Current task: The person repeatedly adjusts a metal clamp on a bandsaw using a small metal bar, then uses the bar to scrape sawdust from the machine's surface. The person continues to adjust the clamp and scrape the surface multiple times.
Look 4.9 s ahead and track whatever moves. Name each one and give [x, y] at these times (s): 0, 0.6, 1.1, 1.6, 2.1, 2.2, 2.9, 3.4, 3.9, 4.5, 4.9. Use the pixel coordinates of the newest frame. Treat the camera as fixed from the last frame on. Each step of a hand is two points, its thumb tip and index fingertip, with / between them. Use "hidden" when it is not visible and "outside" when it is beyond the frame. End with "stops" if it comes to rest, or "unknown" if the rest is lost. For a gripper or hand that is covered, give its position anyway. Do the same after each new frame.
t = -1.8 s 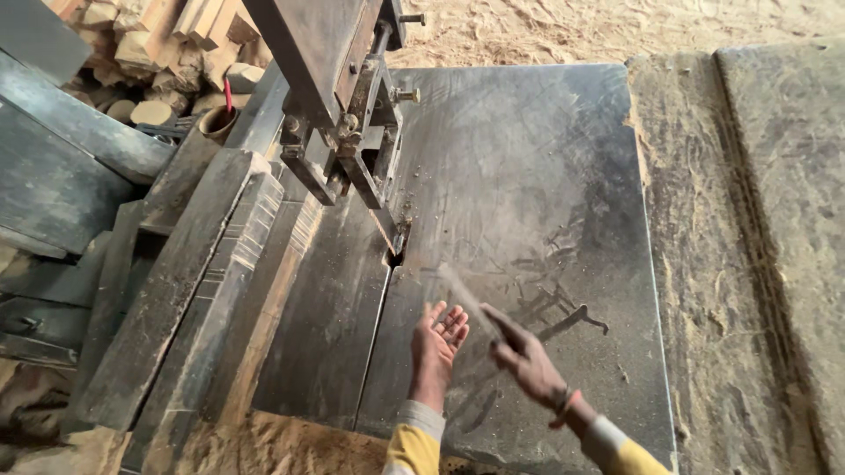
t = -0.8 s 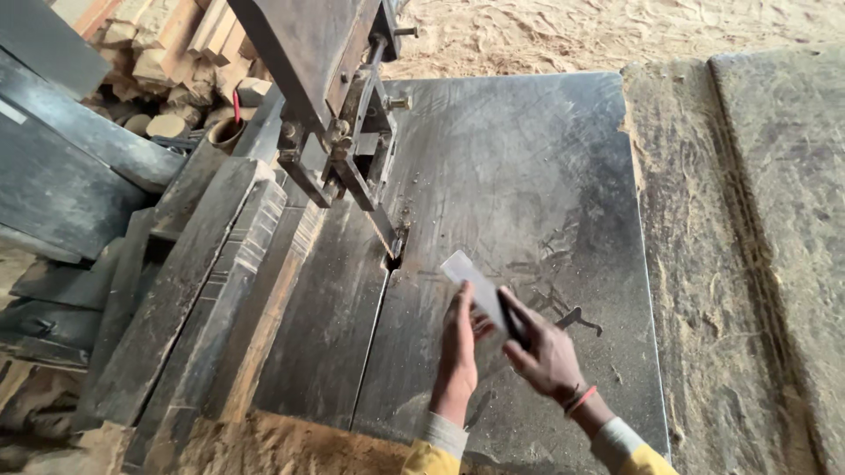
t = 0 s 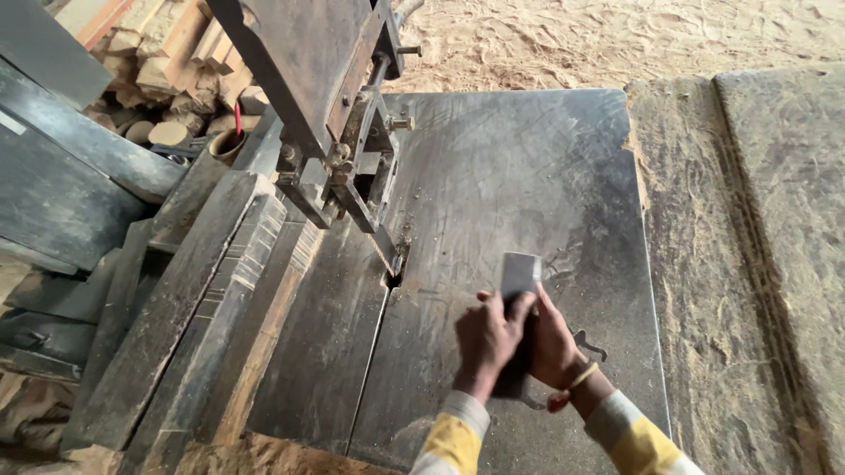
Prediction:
flat metal bar: [516, 321] [460, 331] [496, 308] [526, 314] [555, 322] [547, 330] [553, 334] [611, 279] [641, 320] [550, 338] [553, 339]
left hand: [524, 299]/[504, 311] [457, 297]/[452, 307] [489, 303]/[497, 306] [478, 343]/[458, 315] [489, 372]/[461, 328] [488, 373]/[460, 329] [489, 373]/[459, 327] [491, 372]/[463, 326] [495, 369]/[466, 319] stops
right hand: [541, 290]/[493, 305] [501, 316]/[490, 308] [514, 363]/[511, 314] [537, 350]/[536, 323] [561, 356]/[559, 344] [551, 352]/[550, 349] [556, 369]/[538, 370] [597, 311]/[581, 304] [627, 303]/[624, 294] [550, 357]/[550, 317] [553, 363]/[555, 317]

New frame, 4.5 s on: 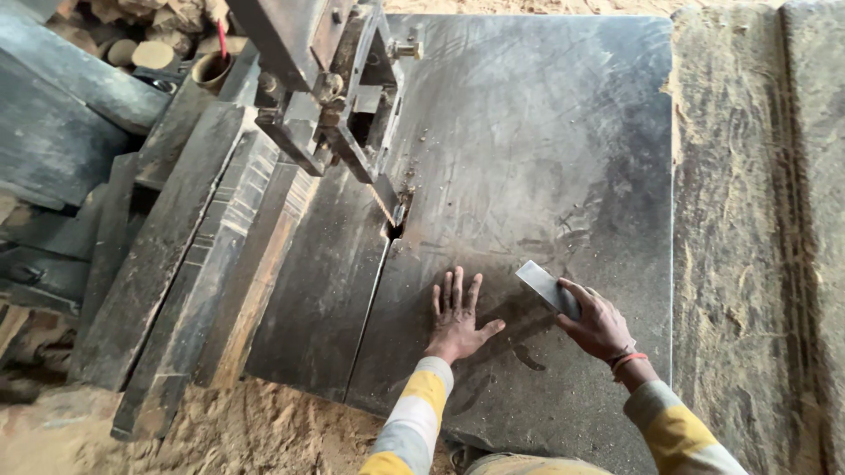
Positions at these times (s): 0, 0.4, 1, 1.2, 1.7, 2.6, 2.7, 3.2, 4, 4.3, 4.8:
flat metal bar: [560, 300] [563, 301] [570, 302] [598, 329] [636, 348] [680, 337] [676, 331] [667, 303] [712, 232] [764, 182] [693, 259]
left hand: [503, 325]/[476, 273] [503, 325]/[476, 273] [512, 346]/[492, 297] [525, 364]/[496, 317] [566, 390]/[509, 342] [599, 419]/[522, 341] [598, 431]/[527, 343] [598, 450]/[539, 347] [598, 415]/[535, 317] stops
right hand: [559, 319]/[562, 278] [561, 325]/[567, 279] [569, 314]/[567, 287] [592, 325]/[581, 324] [624, 354]/[615, 336] [680, 357]/[669, 343] [688, 345]/[671, 322] [679, 317]/[671, 309] [710, 218]/[734, 250] [770, 181]/[779, 190] [700, 242]/[703, 248]

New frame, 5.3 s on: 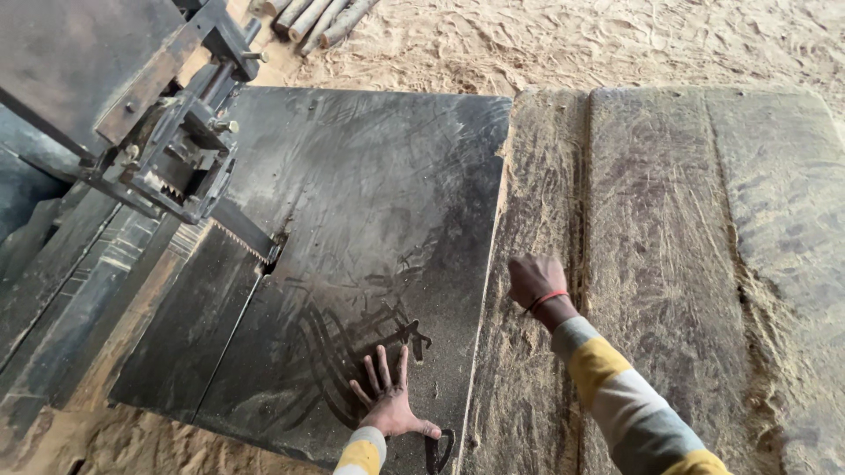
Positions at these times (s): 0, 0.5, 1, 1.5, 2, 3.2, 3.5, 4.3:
flat metal bar: [516, 281] [508, 278] [524, 285] [527, 290] [531, 294] stops

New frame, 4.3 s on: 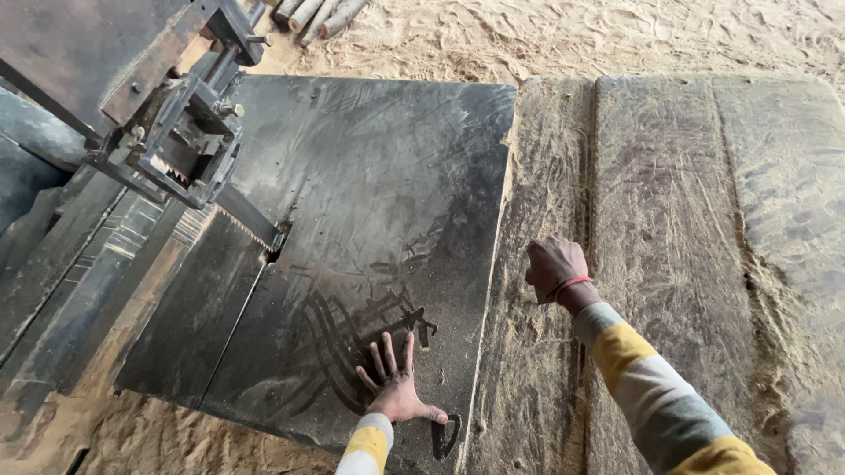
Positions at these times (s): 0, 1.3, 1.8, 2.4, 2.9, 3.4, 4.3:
flat metal bar: [539, 285] [540, 286] [578, 269] [565, 288] [560, 285] [547, 283] [571, 285]
left hand: [446, 420]/[405, 332] [446, 420]/[406, 331] [449, 411]/[410, 326] [451, 407]/[411, 323] [452, 406]/[411, 322] [452, 408]/[413, 322] [455, 401]/[419, 323]
right hand: [538, 263]/[540, 265] [539, 277]/[543, 272] [573, 259]/[593, 265] [573, 284]/[574, 287] [571, 276]/[572, 285] [556, 275]/[556, 282] [568, 284]/[576, 279]

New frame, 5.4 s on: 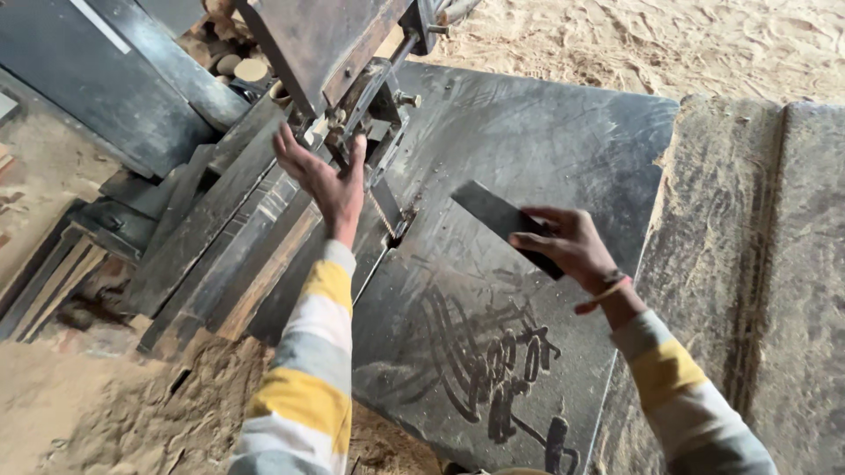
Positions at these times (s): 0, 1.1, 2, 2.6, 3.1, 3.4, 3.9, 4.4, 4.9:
flat metal bar: [510, 230] [444, 128] [440, 106] [435, 106] [438, 115] [442, 124] [442, 114] [448, 113] [429, 118]
left hand: [364, 138]/[282, 122] [373, 127]/[326, 114] [373, 132]/[328, 120] [373, 131]/[339, 123] stops
right hand: [517, 239]/[520, 209] [458, 136]/[448, 122] [458, 96]/[454, 78] [447, 103]/[440, 91] [454, 111]/[445, 98] [458, 111]/[449, 94] [455, 107]/[449, 90] [461, 108]/[452, 93] [438, 112]/[432, 98]

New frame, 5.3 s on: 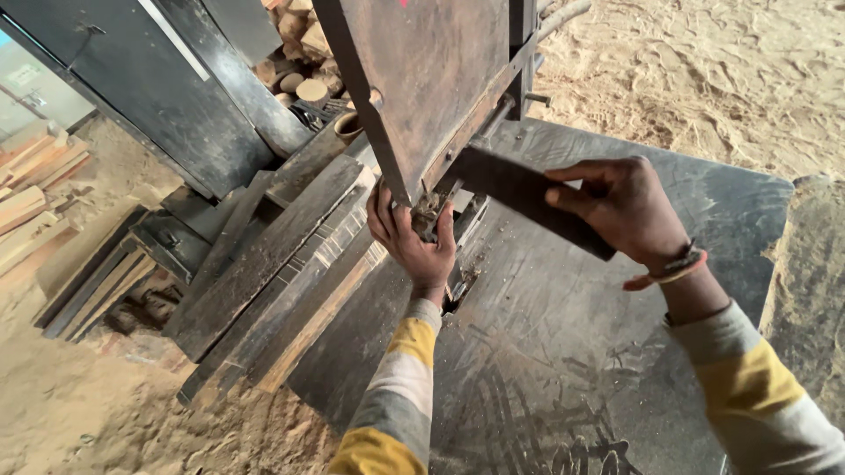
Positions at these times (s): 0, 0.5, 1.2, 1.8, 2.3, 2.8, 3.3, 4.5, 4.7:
flat metal bar: [533, 201] [533, 211] [530, 205] [545, 199] [536, 184] [537, 190] [562, 181] [559, 172] [543, 161]
right hand: [553, 201]/[544, 182] [549, 204]/[539, 185] [544, 194]/[537, 178] [555, 185]/[547, 171] [548, 179]/[541, 164] [554, 181]/[545, 168] [582, 174]/[579, 158] [574, 161]/[571, 149] [560, 156]/[556, 144]

